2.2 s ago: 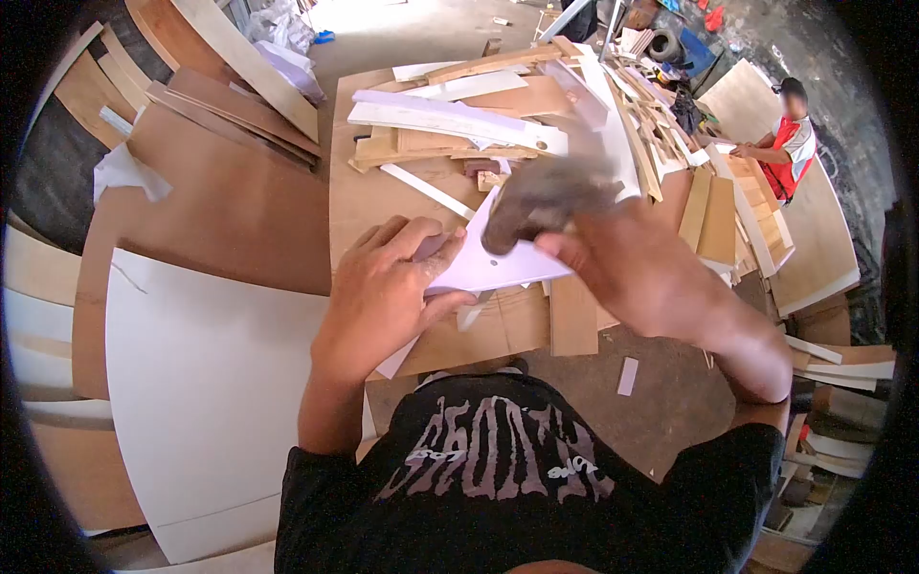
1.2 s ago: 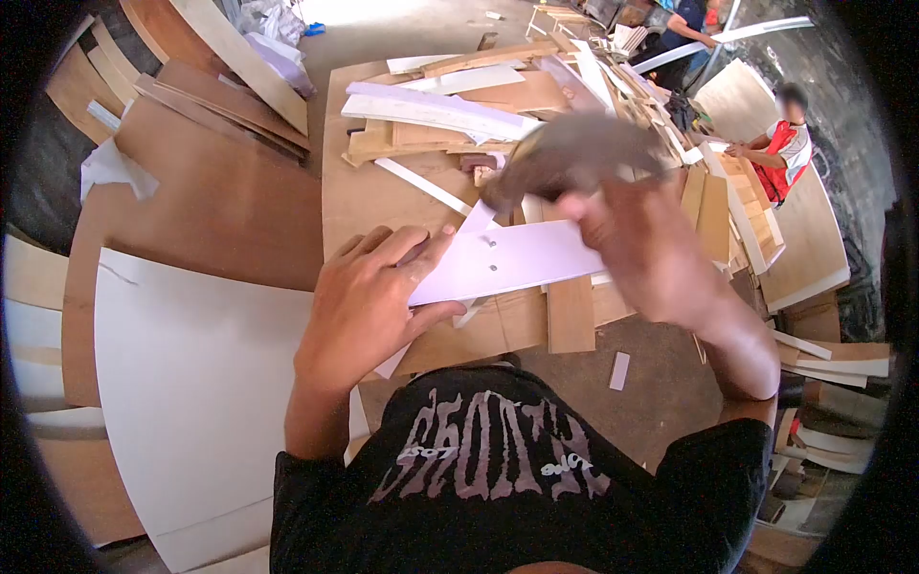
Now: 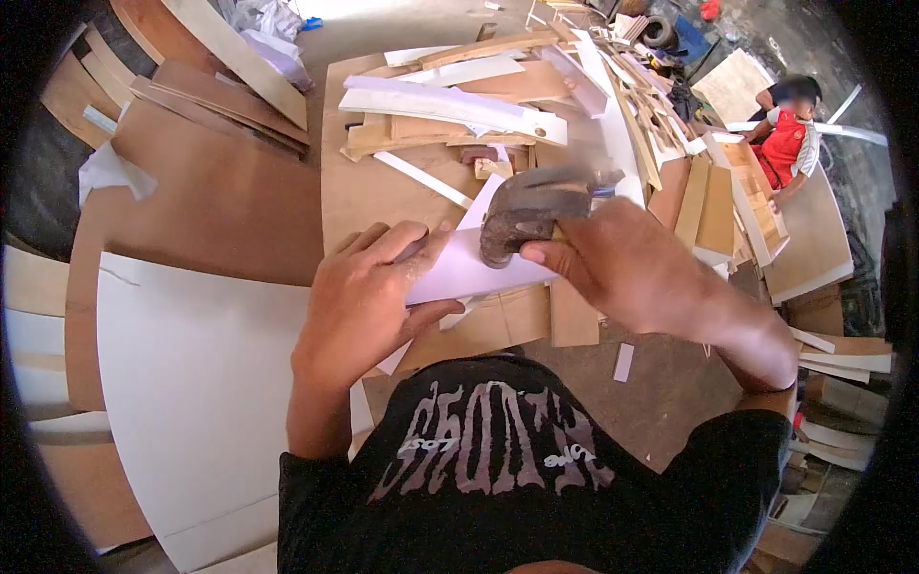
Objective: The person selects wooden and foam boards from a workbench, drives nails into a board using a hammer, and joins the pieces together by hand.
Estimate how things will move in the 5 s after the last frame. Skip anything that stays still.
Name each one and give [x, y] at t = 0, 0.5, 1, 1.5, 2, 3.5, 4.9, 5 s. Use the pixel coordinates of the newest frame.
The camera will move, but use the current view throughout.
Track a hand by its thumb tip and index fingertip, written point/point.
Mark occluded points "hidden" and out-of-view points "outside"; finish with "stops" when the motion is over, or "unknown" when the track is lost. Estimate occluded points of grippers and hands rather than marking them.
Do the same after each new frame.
claw hammer with wooden handle: [557, 215] [553, 246] [551, 227] [548, 217] [591, 208] [528, 306] stops
short lilac board with nails: [488, 267] [478, 269] [470, 277] [460, 274] [439, 249] [327, 184] [373, 319] [371, 325]
white wooden strip: [455, 314] [444, 317] [433, 324] [432, 325] [428, 313] [397, 261] [543, 254] [544, 261]
left hand: [450, 309]/[449, 229] [443, 311]/[444, 231] [434, 315]/[433, 237] [412, 326]/[415, 244] [397, 304]/[388, 226] [320, 260]/[308, 192] [350, 356]/[388, 290] [358, 360]/[392, 289]
right hand: [537, 248]/[572, 239] [546, 280]/[552, 260] [516, 273]/[543, 251] [484, 270]/[514, 258] [555, 252]/[582, 247] [474, 302]/[478, 288] [499, 251]/[497, 258] [503, 251]/[499, 260]

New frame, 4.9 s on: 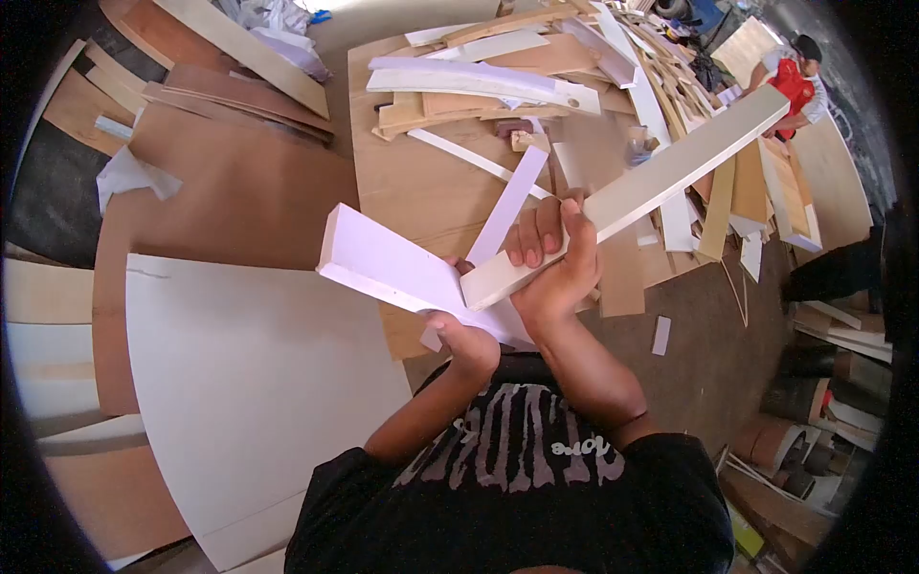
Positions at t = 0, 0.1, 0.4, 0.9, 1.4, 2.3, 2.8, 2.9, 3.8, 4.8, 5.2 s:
short lilac board with nails: [435, 287] [433, 294] [420, 300] [414, 285] [449, 264] [526, 267] [504, 284] [487, 281] [375, 290] [398, 245] [407, 203]
white wooden strip: [617, 204] [617, 211] [612, 216] [608, 181] [612, 192] [592, 178] [600, 189] stops
lilac strip: [498, 222] [498, 222] [498, 222] [498, 222] [498, 222] [498, 222] [498, 222] [498, 222] [503, 222] [454, 162] [443, 204]
left hand: [415, 326]/[446, 258] [424, 330]/[450, 257] [403, 346]/[437, 258] [436, 297]/[426, 248] [496, 270]/[460, 239] [512, 269]/[501, 247] [507, 290]/[481, 264] [491, 287]/[470, 261] [370, 293]/[373, 275] [394, 246]/[400, 236] [401, 202]/[400, 200]
right hand: [572, 204]/[568, 213] [574, 205]/[569, 215] [569, 205]/[566, 224] [593, 160]/[570, 179] [570, 188]/[573, 194] [598, 232]/[612, 211] [575, 234]/[582, 211] [553, 249]/[557, 227] [485, 228]/[507, 214] [456, 207]/[480, 174] [448, 209]/[458, 184]

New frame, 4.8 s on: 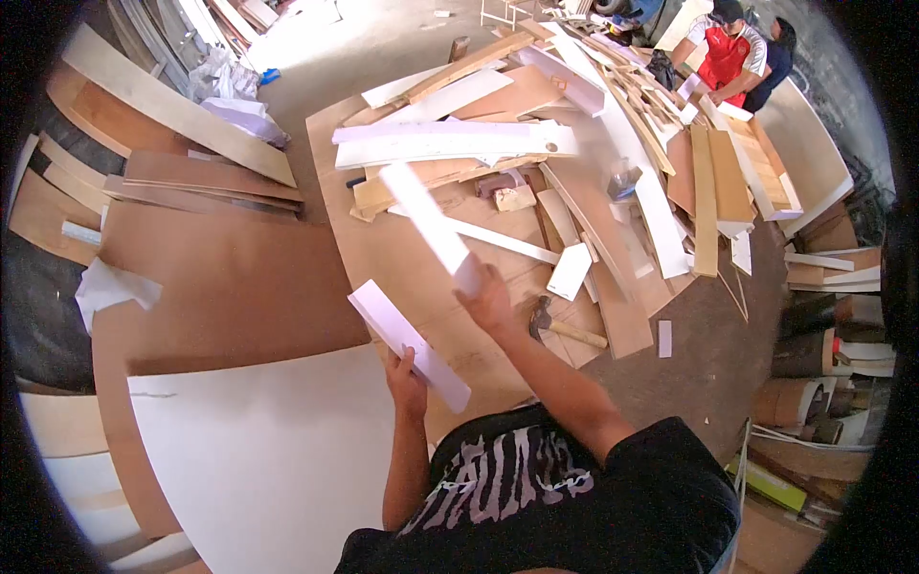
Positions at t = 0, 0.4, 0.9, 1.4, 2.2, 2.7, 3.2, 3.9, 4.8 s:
short lilac board with nails: [411, 346] [410, 299] [418, 285] [419, 337] [432, 390] [434, 375] [430, 380] [423, 386] [401, 403]
lilac strip: [448, 247] [441, 282] [447, 288] stops
long lilac plank: [438, 128] [438, 128] [432, 134] [408, 138] [521, 286] [517, 283] [473, 287] [482, 286] [491, 311]
left hand: [407, 347]/[409, 333] [403, 299]/[399, 294] [414, 287]/[412, 280] [406, 336]/[401, 324] [414, 383]/[417, 375] [423, 404]/[415, 399] [443, 407]/[423, 385] [445, 408]/[425, 384] [428, 384]/[420, 370]
right hand: [458, 291]/[476, 253] [446, 287]/[451, 259] [453, 143]/[458, 124] [488, 199]/[480, 189] [531, 369]/[485, 348] [438, 360]/[452, 348] [414, 359]/[420, 359] [413, 364]/[419, 364] [406, 379]/[413, 381]

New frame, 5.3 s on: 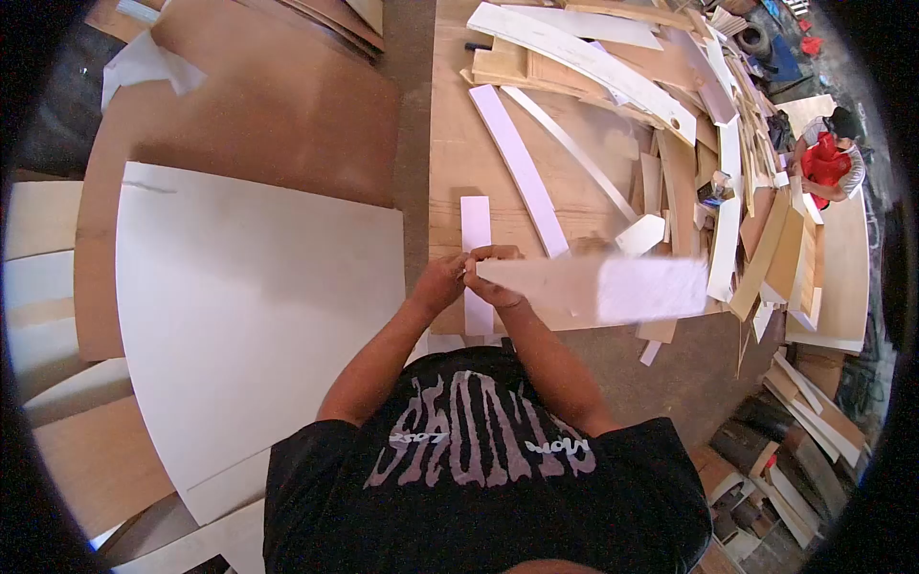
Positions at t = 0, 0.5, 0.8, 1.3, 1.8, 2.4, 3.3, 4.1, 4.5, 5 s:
short lilac board with nails: [477, 258] [482, 347] [482, 347] [482, 347] [482, 347] [465, 305] [449, 266] [458, 266] [461, 265] [465, 264]
long lilac plank: [574, 287] [543, 234] [548, 203] [558, 215] [593, 283] [516, 287] [546, 266] [544, 274] [536, 275] [536, 279]
left hand: [467, 272]/[470, 256] [458, 269]/[457, 228] [551, 323]/[539, 204] [565, 289]/[561, 251] [475, 297]/[442, 266] unknown
right hand: [466, 263]/[471, 265] [465, 266]/[473, 264] [471, 278]/[504, 222] [468, 275]/[492, 215] [485, 271]/[493, 265] [484, 300]/[491, 269] [514, 248]/[546, 238] [508, 256]/[538, 247] [501, 263]/[535, 247] [497, 267]/[531, 250]

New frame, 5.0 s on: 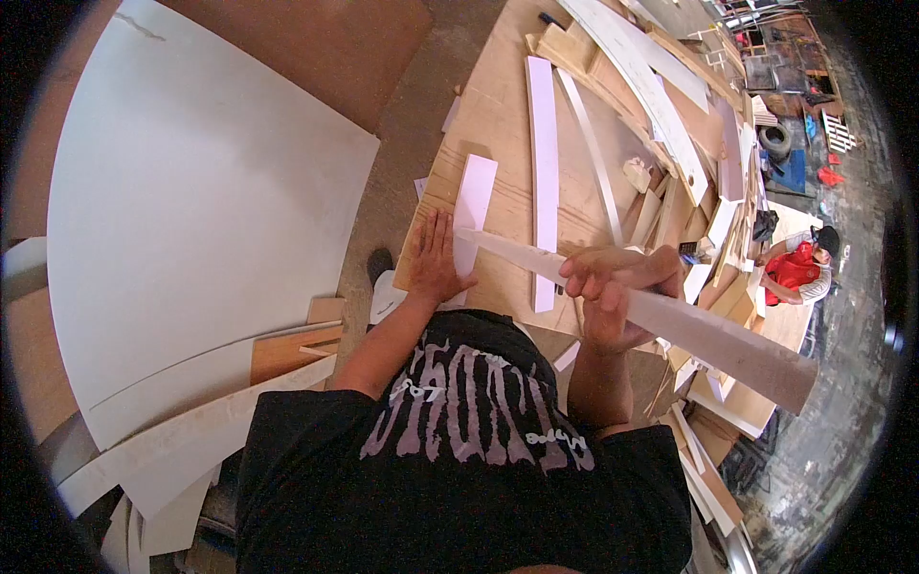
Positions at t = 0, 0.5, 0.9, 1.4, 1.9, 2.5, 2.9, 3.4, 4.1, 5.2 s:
short lilac board with nails: [470, 230] [469, 229] [469, 229] [469, 228] [470, 228] [487, 208] [487, 208] [481, 246] [446, 152] [719, 216]
long lilac plank: [632, 307] [633, 310] [631, 303] [628, 310] [629, 295] [607, 324] [616, 310] [634, 282] [603, 316] [706, 363]
right hand: [607, 283]/[625, 273] [608, 283]/[624, 276] [604, 279]/[621, 271] [578, 288]/[606, 268] [575, 254]/[601, 248] [537, 295]/[582, 283] [568, 274]/[601, 260] [622, 276]/[651, 272] [672, 388]/[674, 359] [649, 338]/[718, 275]

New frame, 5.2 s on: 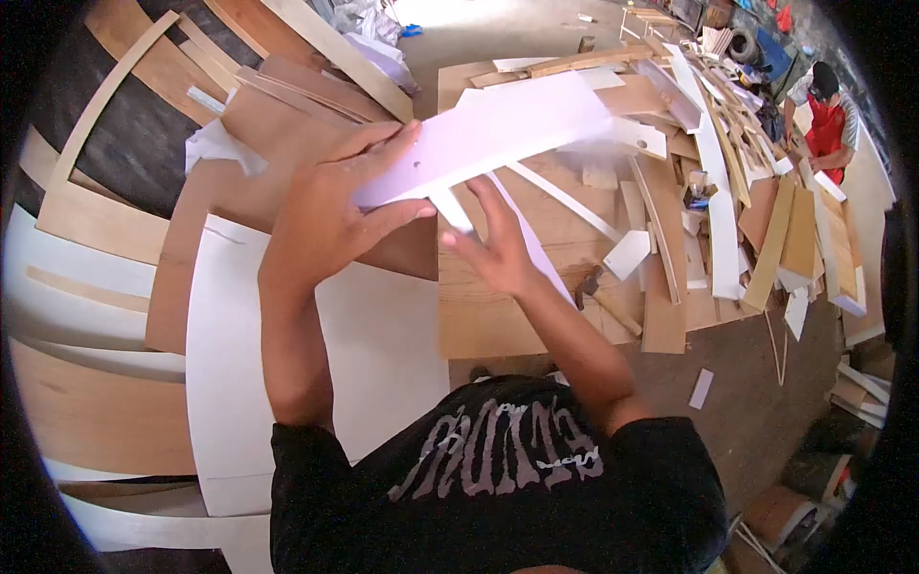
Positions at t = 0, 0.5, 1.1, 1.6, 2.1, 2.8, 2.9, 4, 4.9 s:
short lilac board with nails: [452, 151] [433, 124] [445, 121] [451, 134] [462, 135] [472, 153] [471, 156] [475, 150] [534, 251]
long lilac plank: [454, 212] [445, 190] [457, 188] [462, 193] [475, 190] [488, 215] [487, 211] [483, 220] [431, 295]
left hand: [427, 212]/[415, 132] [412, 181]/[409, 116] [424, 185]/[430, 117] [441, 189]/[445, 118] [453, 181]/[456, 107] [469, 186]/[445, 104] [470, 189]/[446, 103] [509, 246]/[475, 199] [436, 307]/[446, 279]
right hand: [439, 235]/[457, 173] [419, 205]/[431, 147] [433, 197]/[438, 150] [434, 203]/[436, 161] [444, 199]/[449, 157] [438, 93]/[485, 123] [435, 95]/[480, 122] [488, 182]/[500, 115] [528, 259]/[538, 242]

